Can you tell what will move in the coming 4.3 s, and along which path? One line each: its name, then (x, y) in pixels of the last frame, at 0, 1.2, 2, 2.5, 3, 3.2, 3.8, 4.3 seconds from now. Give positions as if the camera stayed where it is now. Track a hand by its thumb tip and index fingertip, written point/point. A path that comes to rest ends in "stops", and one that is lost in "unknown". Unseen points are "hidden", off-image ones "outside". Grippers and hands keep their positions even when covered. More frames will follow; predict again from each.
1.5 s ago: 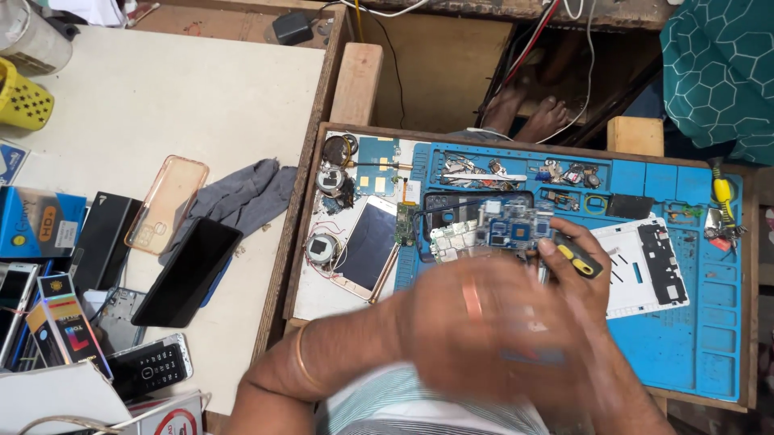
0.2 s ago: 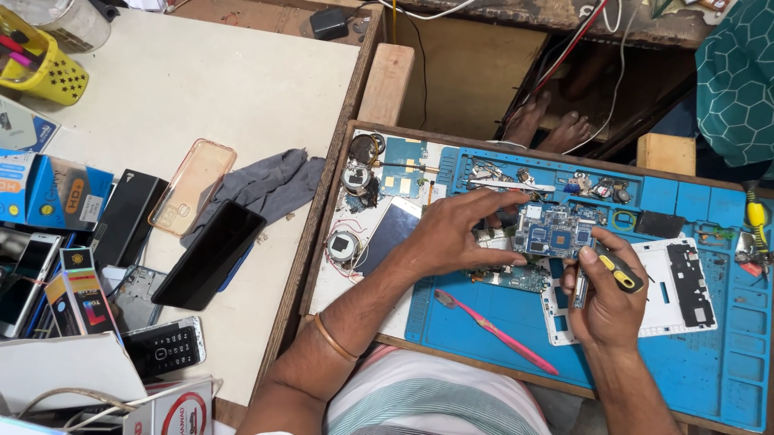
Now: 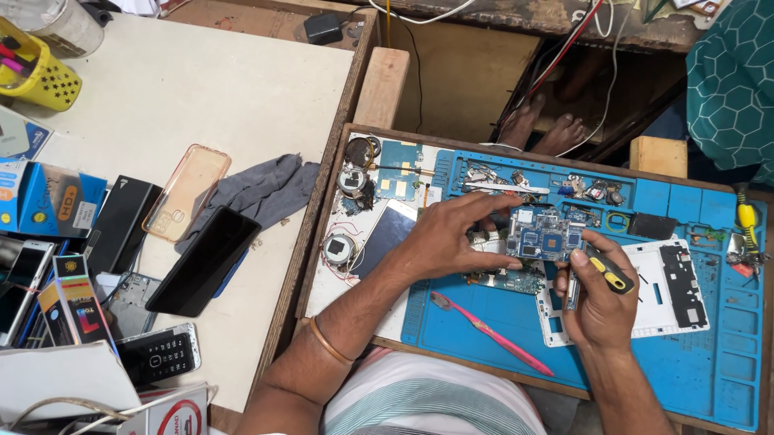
blue circuit board: (547, 238) (539, 234) (538, 231) (538, 228) (539, 231) (542, 236) (537, 235) (531, 239)
black and yellow screwdriver: (599, 263) (597, 245) (571, 275) (556, 277) stops
left hand: (514, 274)/(521, 198) (513, 265)/(510, 202) (513, 259)/(515, 195) (514, 261)/(515, 194) (513, 261)/(517, 194) (511, 265)/(519, 199) (509, 264)/(513, 201) (507, 273)/(503, 208)
right hand: (580, 255)/(581, 234) (589, 252)/(597, 229) (555, 280)/(576, 260) (544, 282)/(558, 261) (546, 285)/(558, 264) (544, 286)/(555, 265) stops

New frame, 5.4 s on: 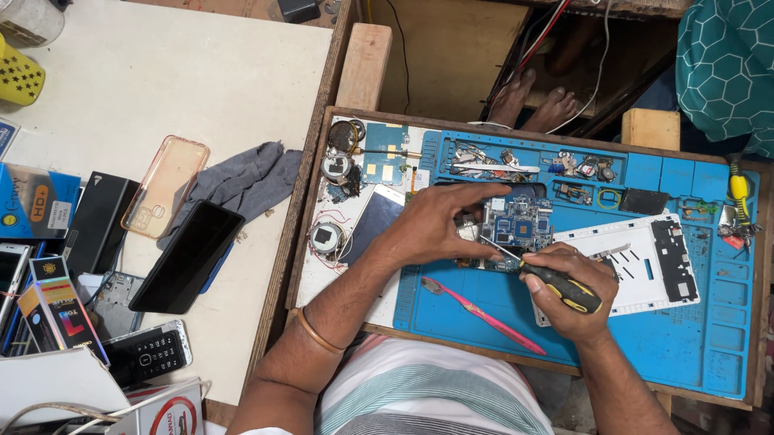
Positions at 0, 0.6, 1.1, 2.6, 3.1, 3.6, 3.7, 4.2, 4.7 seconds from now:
blue circuit board: (518, 225) (510, 203) (514, 206) (516, 215) (516, 215) (514, 217) (513, 217) (507, 227) (507, 226)
black and yellow screwdriver: (538, 273) (566, 250) (578, 246) (563, 247) (563, 248) (562, 248) (562, 248) (552, 253) (550, 253)
left hand: (496, 261)/(507, 187) (497, 236)/(497, 170) (497, 238)/(501, 173) (482, 196)/(496, 177) (482, 199)/(492, 180) (478, 196)/(487, 186) (477, 196)/(487, 187) (477, 203)/(485, 195) (478, 203)/(485, 197)
right hand: (530, 277)/(531, 257) (553, 258)/(560, 237) (574, 251)/(581, 232) (541, 248)/(551, 226) (542, 248)/(551, 226) (540, 248)/(548, 227) (539, 249)/(545, 227) (526, 255)/(527, 234) (524, 256)/(525, 237)

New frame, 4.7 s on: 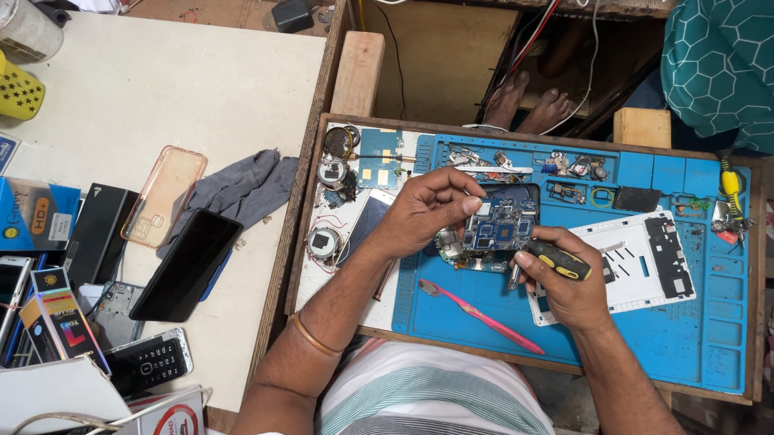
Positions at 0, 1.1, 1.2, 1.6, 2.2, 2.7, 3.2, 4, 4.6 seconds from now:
blue circuit board: (502, 227) (513, 211) (511, 211) (510, 213) (506, 211) (514, 223) (509, 225) (505, 208) (512, 218)
black and yellow screwdriver: (545, 253) (563, 245) (562, 245) (562, 246) (566, 260) (541, 265) (538, 264) (576, 247) (558, 250)
left hand: (472, 205)/(479, 199) (496, 256)/(497, 168) (497, 255)/(497, 168) (499, 249)/(495, 174) (497, 245)/(492, 176) (498, 251)/(497, 187) (498, 253)/(495, 189) (493, 240)/(483, 173) (495, 248)/(497, 177)
right hand: (520, 256)/(520, 237) (542, 244)/(541, 225) (541, 245)/(541, 225) (540, 246)/(539, 226) (545, 260)/(560, 235) (523, 272)/(536, 244) (531, 269)/(534, 246) (570, 253)/(573, 230) (539, 249)/(536, 229)

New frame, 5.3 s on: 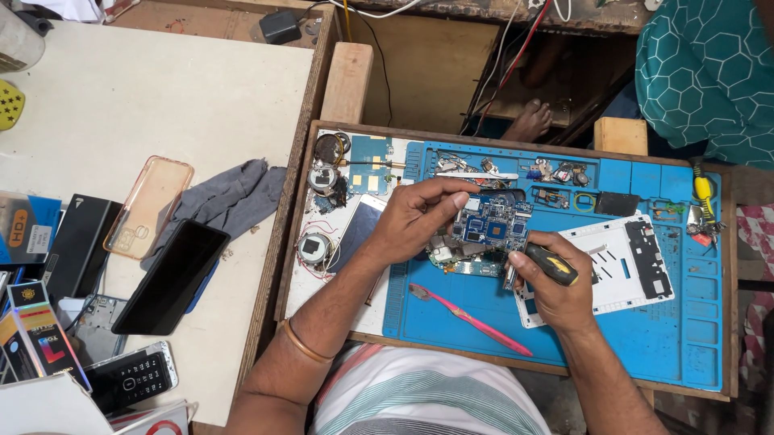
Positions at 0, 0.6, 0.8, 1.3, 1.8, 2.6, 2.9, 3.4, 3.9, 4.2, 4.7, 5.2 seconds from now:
blue circuit board: (493, 225) (498, 224) (498, 223) (497, 224) (497, 224) (496, 225) (499, 223) (502, 220) (500, 221) (504, 218) (517, 210) (508, 218)
black and yellow screwdriver: (539, 256) (544, 254) (544, 254) (543, 255) (543, 254) (543, 254) (545, 253) (547, 253) (546, 254) (549, 251) stops
left hand: (461, 202)/(475, 191) (461, 201)/(478, 186) (462, 202)/(478, 185) (464, 205)/(476, 187) (464, 206)/(476, 187) (463, 208)/(473, 189) (464, 203)/(465, 183) outside outside (503, 353)/(484, 328) (491, 248)/(485, 164) (484, 247)/(482, 178)
right hand: (515, 257)/(516, 240) (521, 254)/(521, 238) (521, 255)/(521, 238) (520, 255)/(520, 238) (521, 255)/(520, 238) (520, 255)/(519, 238) (521, 254)/(520, 237) (524, 253)/(524, 235) (523, 254)/(523, 236) (527, 250)/(528, 231) (537, 244)/(537, 226) (534, 247)/(532, 228)

